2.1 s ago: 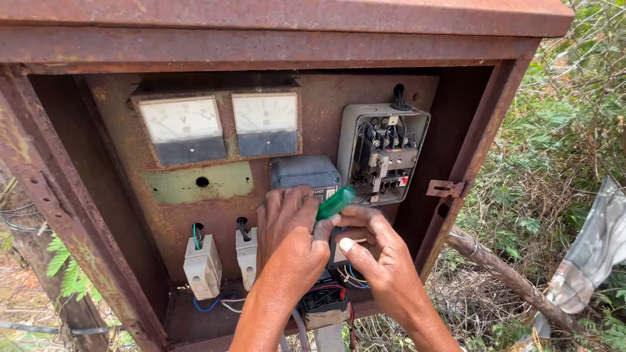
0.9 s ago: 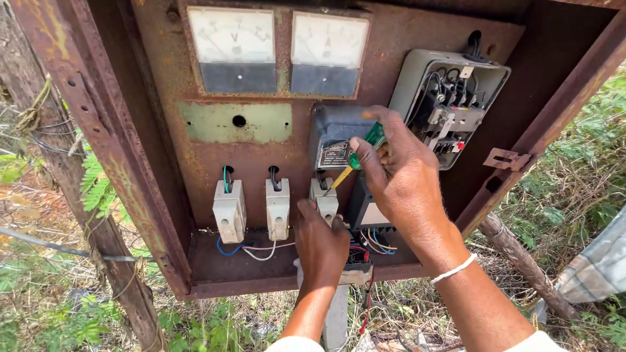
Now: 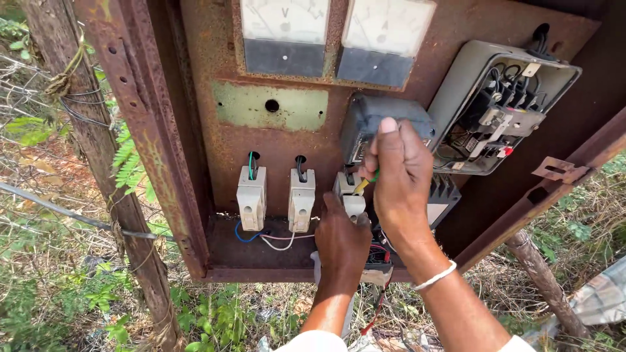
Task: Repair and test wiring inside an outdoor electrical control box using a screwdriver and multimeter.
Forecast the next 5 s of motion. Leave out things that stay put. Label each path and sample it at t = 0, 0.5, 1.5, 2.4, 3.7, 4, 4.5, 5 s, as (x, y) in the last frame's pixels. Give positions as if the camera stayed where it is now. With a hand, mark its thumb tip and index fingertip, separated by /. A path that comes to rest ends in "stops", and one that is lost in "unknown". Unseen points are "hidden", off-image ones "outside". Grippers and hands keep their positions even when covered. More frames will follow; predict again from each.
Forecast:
green-handled screwdriver: (372, 178) (374, 194) (372, 221) (333, 182) (288, 197) (297, 191) (320, 216) (338, 223)
white ceramic fuse carrier: (354, 207) (347, 216) (292, 254) (236, 251) (232, 255) stops
white ceramic fuse carrier: (300, 209) (300, 209) (300, 209) (300, 209) (296, 209) (295, 210) (287, 241) (310, 250)
left hand: (363, 217)/(337, 201) (358, 224)/(334, 206) (288, 275)/(281, 253) (241, 283)/(238, 245) (304, 221)/(285, 214) (301, 224)/(285, 216) (289, 249)/(282, 234) (294, 262)/(297, 240)
right hand: (388, 126)/(379, 153) (411, 146)/(396, 173) (448, 177)/(420, 211) (405, 130)/(380, 161) (325, 169)/(322, 204) (326, 143)/(322, 177) (360, 168)/(352, 202) (381, 182)/(370, 213)

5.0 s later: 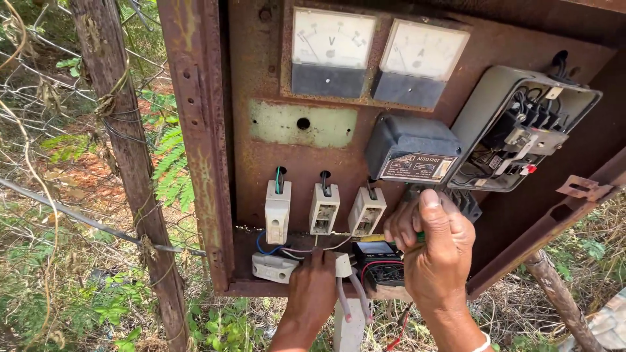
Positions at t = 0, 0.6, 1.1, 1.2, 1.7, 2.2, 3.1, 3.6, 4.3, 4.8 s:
green-handled screwdriver: (389, 237) (398, 238) (346, 182) (332, 174) (299, 166) (277, 171) (283, 213) (306, 190) (388, 214) (371, 205)
white ceramic fuse carrier: (339, 265) (342, 261) (325, 264) stops
white ceramic fuse carrier: (276, 221) (276, 221) (275, 221) (276, 221) (276, 217) (272, 217) (270, 230) (255, 243) (289, 256) (279, 246)
left hand: (324, 277)/(327, 254) (327, 286)/(324, 258) (294, 228)/(263, 213) (291, 228)/(262, 215) (286, 224)/(262, 220) (281, 225)/(258, 224) (276, 241)/(259, 237) (262, 254)/(246, 249) (282, 269)/(270, 249) (271, 274)/(270, 236)
right hand: (433, 197)/(421, 227) (445, 200)/(432, 232) (413, 125)/(390, 154) (391, 113)/(371, 144) (322, 99)/(314, 128) (290, 102)/(281, 128) (312, 181)/(308, 208) (374, 129)/(360, 172) (488, 160)/(451, 205) (432, 147)/(415, 193)

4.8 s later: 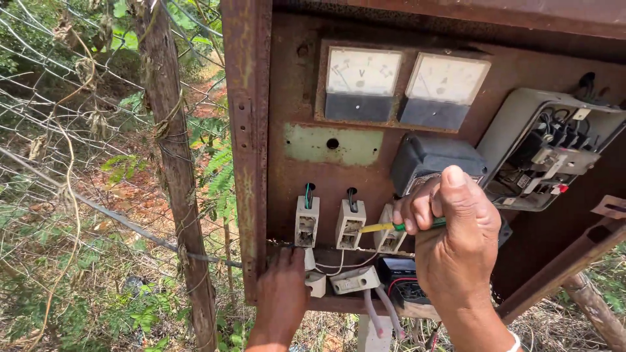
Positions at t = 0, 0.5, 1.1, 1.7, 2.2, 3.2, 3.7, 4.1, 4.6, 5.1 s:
green-handled screwdriver: (400, 226) (456, 223) (545, 229) outside outside outside outside outside outside outside
white ceramic fuse carrier: (307, 260) (288, 266) (266, 274) stops
left hand: (300, 287)/(300, 250) (290, 281)/(287, 254) (503, 249)/(509, 200) outside outside outside outside outside outside outside
right hand: (459, 174)/(442, 217) (545, 175)/(513, 215) outside outside outside outside outside outside outside outside

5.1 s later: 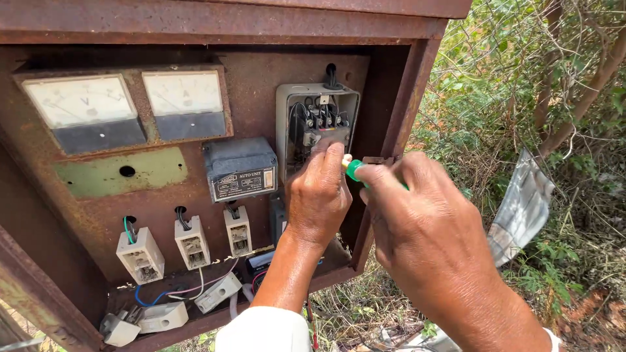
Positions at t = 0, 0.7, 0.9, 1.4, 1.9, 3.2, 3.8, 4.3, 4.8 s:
green-handled screwdriver: (355, 170) (343, 160) (373, 165) (371, 166) (352, 171) (355, 171) (361, 168) (360, 173) (360, 177)
left hand: (339, 162)/(340, 146) (326, 164)/(326, 146) (330, 166)/(334, 145) (338, 158)/(336, 150) (333, 163)/(335, 143) (330, 167)/(327, 149) (306, 160)/(300, 137) (307, 160)/(302, 145) (307, 161)/(304, 150)
right hand: (366, 202)/(364, 172) (345, 178)/(367, 161) (370, 207)/(361, 174) (372, 213)/(363, 166) (363, 199)/(373, 174) (360, 181)/(374, 156) (372, 190)/(369, 148) (363, 195)/(372, 161) (368, 192)/(381, 160)

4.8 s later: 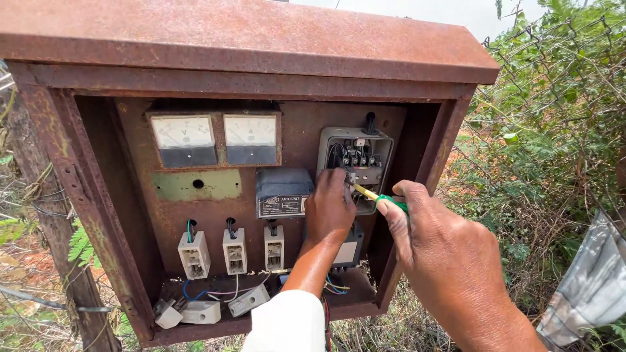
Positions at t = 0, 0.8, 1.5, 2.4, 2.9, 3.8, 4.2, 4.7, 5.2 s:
green-handled screwdriver: (384, 202) (384, 204) (443, 215) (450, 207) (452, 207) (452, 207) (451, 207) (447, 208) (445, 209)
left hand: (345, 186)/(343, 176) (346, 189)/(340, 175) (351, 194)/(350, 181) (346, 199)/(353, 184) (346, 197)/(353, 182) (348, 196)/(350, 185) (398, 201)/(394, 181) (418, 201)/(412, 181) (417, 201)/(412, 182)
right hand: (390, 216)/(404, 190) (388, 226)/(397, 197) (452, 227)/(463, 211) (461, 214)/(471, 205) (464, 214)/(471, 204) (465, 213)/(473, 204) (462, 214)/(472, 204) (466, 218)/(475, 205) (458, 217)/(466, 213)

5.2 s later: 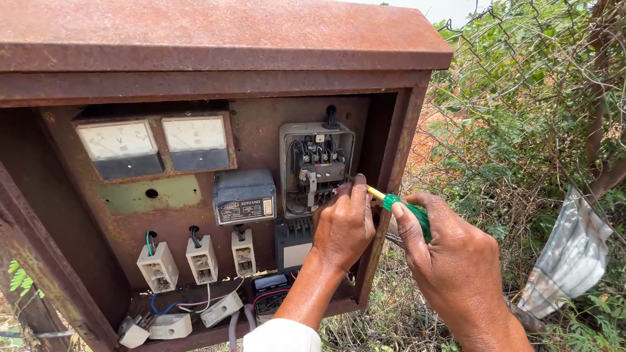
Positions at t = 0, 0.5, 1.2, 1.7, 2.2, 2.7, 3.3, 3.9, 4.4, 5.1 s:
green-handled screwdriver: (391, 202) (388, 210) (388, 213) (389, 215) (381, 220) (385, 213) (390, 212) stops
left hand: (367, 195)/(361, 176) (386, 212)/(377, 187) (387, 214)/(379, 189) (383, 212)/(379, 191) (380, 208)/(376, 192) (381, 207)/(376, 183) (382, 200)/(373, 186) (380, 207)/(375, 186) (380, 197)/(371, 196) (382, 195)/(372, 189)
right hand: (398, 212)/(408, 206) (390, 225)/(401, 211) (390, 231)/(399, 212) (393, 231)/(403, 212) (384, 254)/(379, 226) (394, 244)/(390, 213) (398, 246)/(417, 215) (398, 242)/(398, 208) (399, 238)/(423, 202) (391, 239)/(415, 200)

